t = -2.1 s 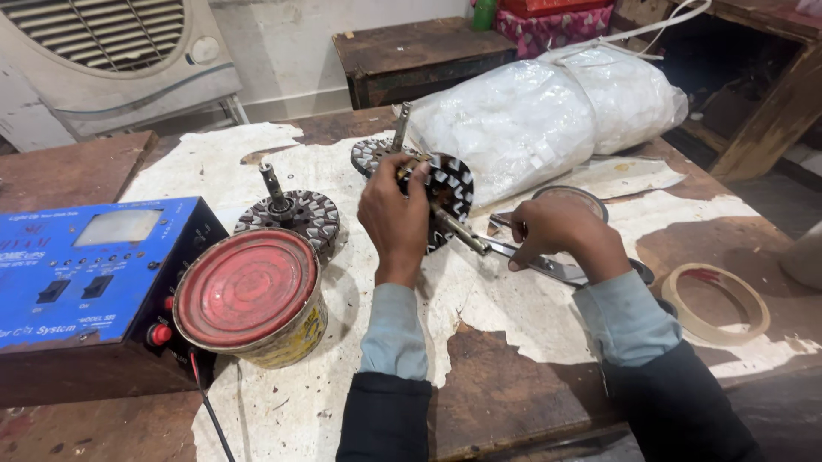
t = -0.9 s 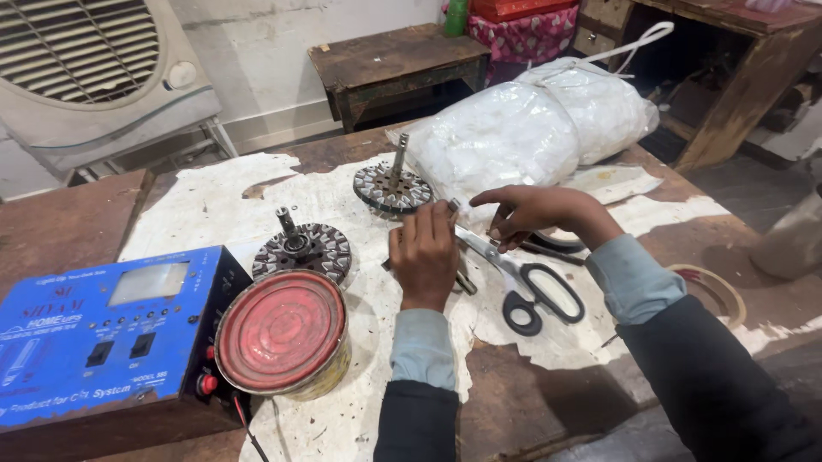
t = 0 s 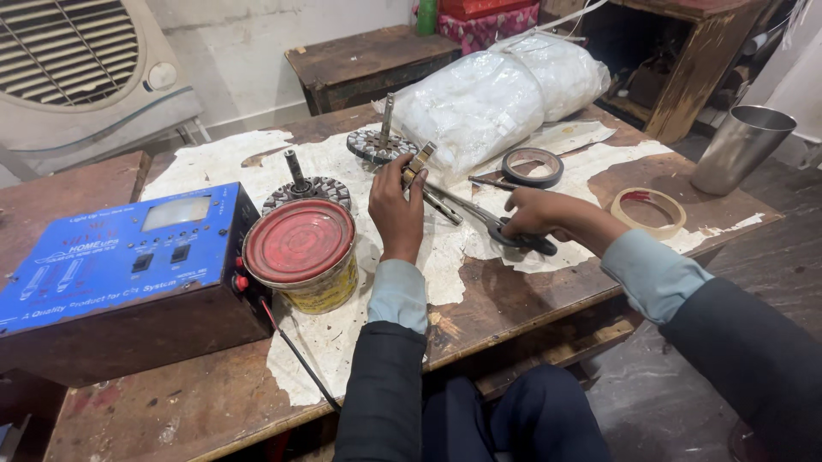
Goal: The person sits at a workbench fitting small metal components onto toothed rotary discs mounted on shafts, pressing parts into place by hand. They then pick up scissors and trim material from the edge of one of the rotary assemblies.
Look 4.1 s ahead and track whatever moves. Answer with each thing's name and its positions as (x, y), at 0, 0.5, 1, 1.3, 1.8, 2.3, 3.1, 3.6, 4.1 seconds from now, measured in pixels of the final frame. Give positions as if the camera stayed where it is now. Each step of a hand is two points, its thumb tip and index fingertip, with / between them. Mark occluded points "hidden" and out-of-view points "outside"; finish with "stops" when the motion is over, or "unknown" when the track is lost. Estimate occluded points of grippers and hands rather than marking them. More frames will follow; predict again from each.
black-handled scissors: (491, 221) (477, 169) (464, 172) (463, 168) (466, 171) (467, 169) (467, 169) (468, 165) (470, 172)
right hand: (498, 234)/(503, 225) (461, 224)/(487, 186) (460, 246)/(478, 187) (458, 239)/(480, 190) (461, 237)/(482, 190) (456, 238)/(479, 193) (465, 230)/(480, 188) (462, 228)/(476, 187) (448, 230)/(472, 198)

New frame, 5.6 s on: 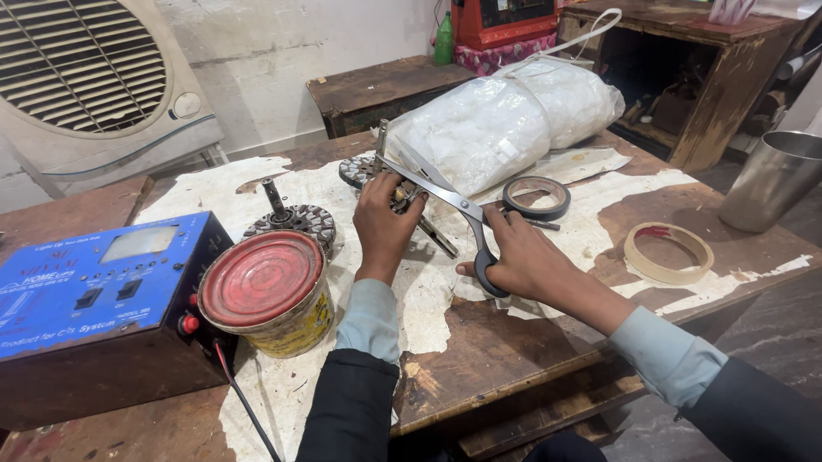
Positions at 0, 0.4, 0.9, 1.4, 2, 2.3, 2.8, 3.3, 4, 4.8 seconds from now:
black-handled scissors: (467, 208) (461, 211) (461, 211) (459, 212) (459, 207) (458, 206) (457, 204) (454, 199) (469, 177) (463, 205)
left hand: (423, 198)/(405, 182) (417, 193)/(404, 182) (416, 192)/(403, 185) (417, 191)/(403, 181) (418, 191)/(405, 181) (419, 191)/(404, 183) (419, 192)/(406, 182) (419, 192)/(405, 183) (411, 190)/(399, 189) (429, 196)/(410, 159)
right hand: (462, 271)/(486, 209) (459, 272)/(480, 210) (463, 267)/(480, 212) (460, 272)/(482, 220) (462, 267)/(483, 217) (467, 260)/(481, 222) (461, 260)/(483, 216) (492, 247)/(479, 205) (444, 235)/(483, 199) (445, 249)/(471, 201)

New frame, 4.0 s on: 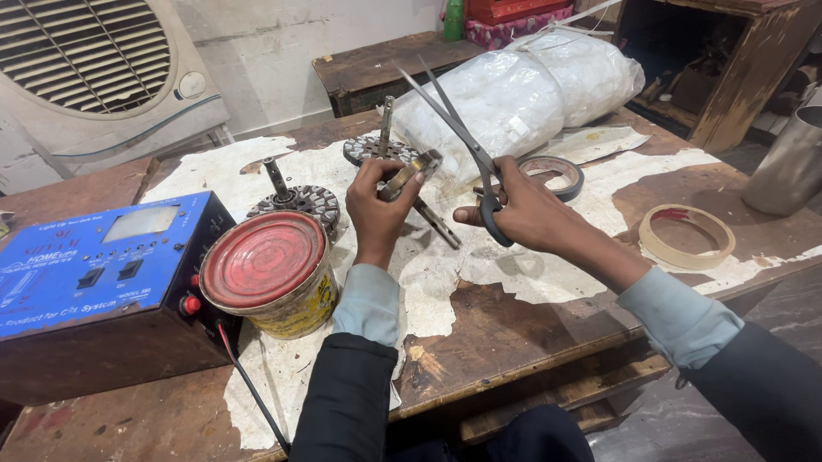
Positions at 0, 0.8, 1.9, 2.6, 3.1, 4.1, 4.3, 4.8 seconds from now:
black-handled scissors: (479, 157) (472, 186) (454, 188) (452, 191) (454, 188) (453, 183) (454, 183) (462, 174)
left hand: (419, 170)/(406, 170) (438, 177)/(418, 138) (415, 173)/(391, 172) (412, 172)/(389, 172) (414, 172)/(390, 168) (413, 176)/(392, 175) (413, 175)/(391, 176) (415, 165)/(392, 179)
right hand: (453, 217)/(494, 180) (453, 232)/(481, 182) (434, 260)/(480, 192) (434, 259)/(473, 201) (448, 252)/(477, 210) (446, 255)/(479, 206) (450, 253)/(477, 201) (457, 235)/(480, 185)

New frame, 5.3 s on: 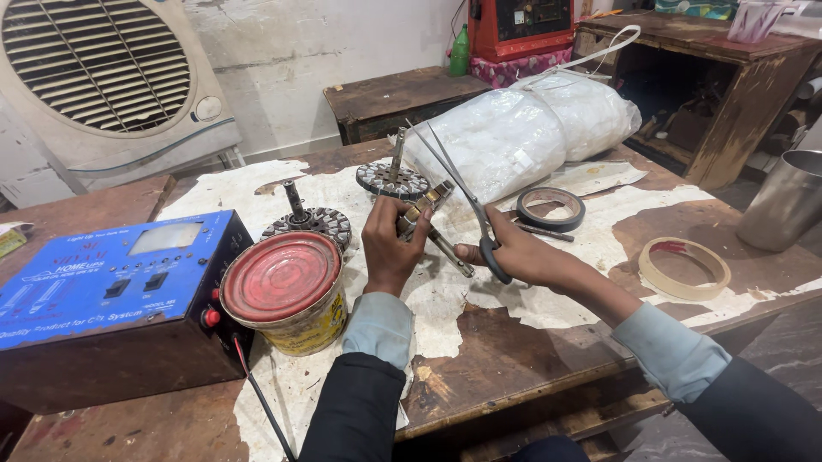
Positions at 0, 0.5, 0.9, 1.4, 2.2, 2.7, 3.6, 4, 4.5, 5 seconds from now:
black-handled scissors: (477, 208) (477, 212) (480, 214) (478, 217) (475, 219) (480, 216) (496, 196) (482, 217) stops
left hand: (429, 208)/(408, 214) (454, 208)/(423, 196) (446, 207)/(422, 201) (441, 206)/(419, 200) (438, 206)/(415, 199) (442, 208)/(418, 201) (436, 208)/(410, 208) (435, 210)/(421, 192) (442, 207)/(423, 201) (438, 203)/(420, 194)
right hand: (457, 253)/(479, 213) (463, 274)/(497, 210) (465, 288)/(502, 213) (467, 287)/(495, 220) (467, 285)/(490, 222) (482, 283)/(502, 225) (472, 250)/(514, 214) (456, 285)/(508, 216) (460, 291)/(511, 218) (458, 288)/(510, 224)

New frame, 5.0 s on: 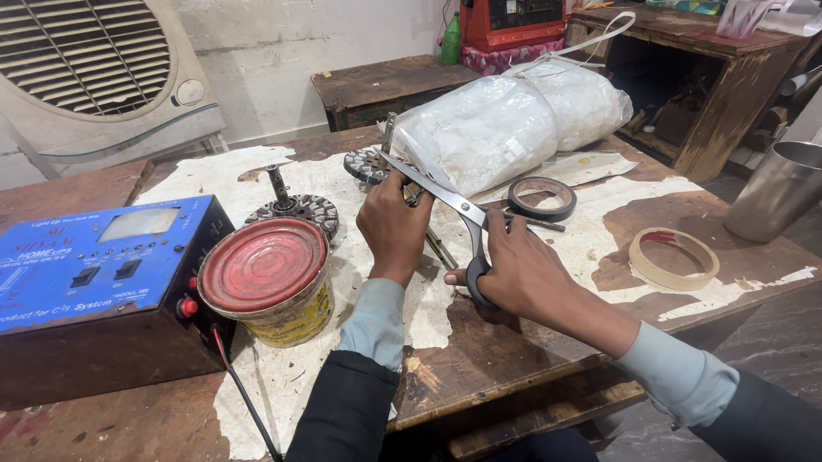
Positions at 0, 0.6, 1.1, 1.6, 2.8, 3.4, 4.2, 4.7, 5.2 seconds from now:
black-handled scissors: (467, 210) (467, 209) (469, 210) (472, 208) (471, 208) (473, 206) (476, 204) (479, 204) (486, 201)
right hand: (447, 278)/(501, 214) (444, 277)/(500, 219) (452, 277)/(498, 232) (457, 277)/(500, 230) (455, 274)/(498, 222) (500, 259)/(493, 217) (466, 268)/(501, 223) (511, 255)/(499, 224) (477, 254)/(503, 235)

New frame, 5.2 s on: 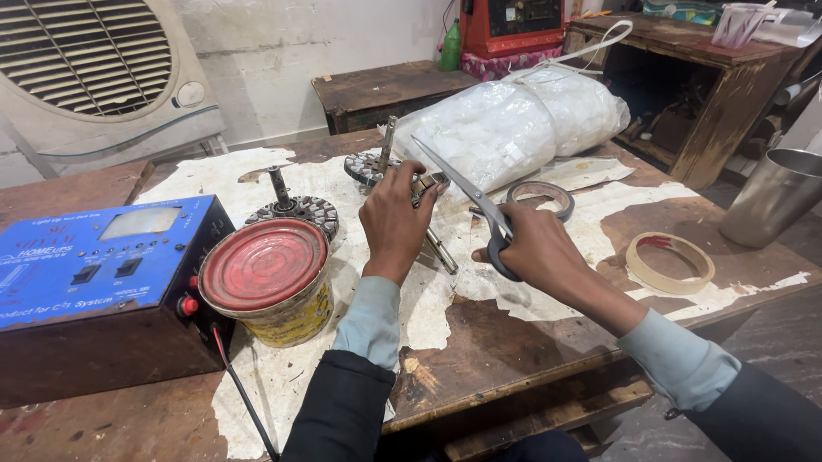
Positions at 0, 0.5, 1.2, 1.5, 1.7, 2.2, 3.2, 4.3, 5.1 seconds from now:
black-handled scissors: (485, 205) (482, 200) (468, 209) (467, 209) (466, 213) (466, 213) (470, 210) (482, 203) (496, 195)
left hand: (440, 188)/(419, 175) (437, 188)/(419, 174) (411, 188)/(413, 167) (423, 190)/(411, 177) (426, 198)/(395, 177) (428, 195)/(397, 169) (424, 192)/(406, 185) (433, 190)/(408, 182) (433, 190)/(403, 187)
right hand: (476, 259)/(502, 240) (448, 262)/(503, 200) (438, 267)/(484, 210) (440, 274)/(490, 212) (439, 277)/(495, 210) (449, 276)/(492, 226) (484, 257)/(497, 228) (480, 259)/(504, 227) (465, 232)/(499, 200)

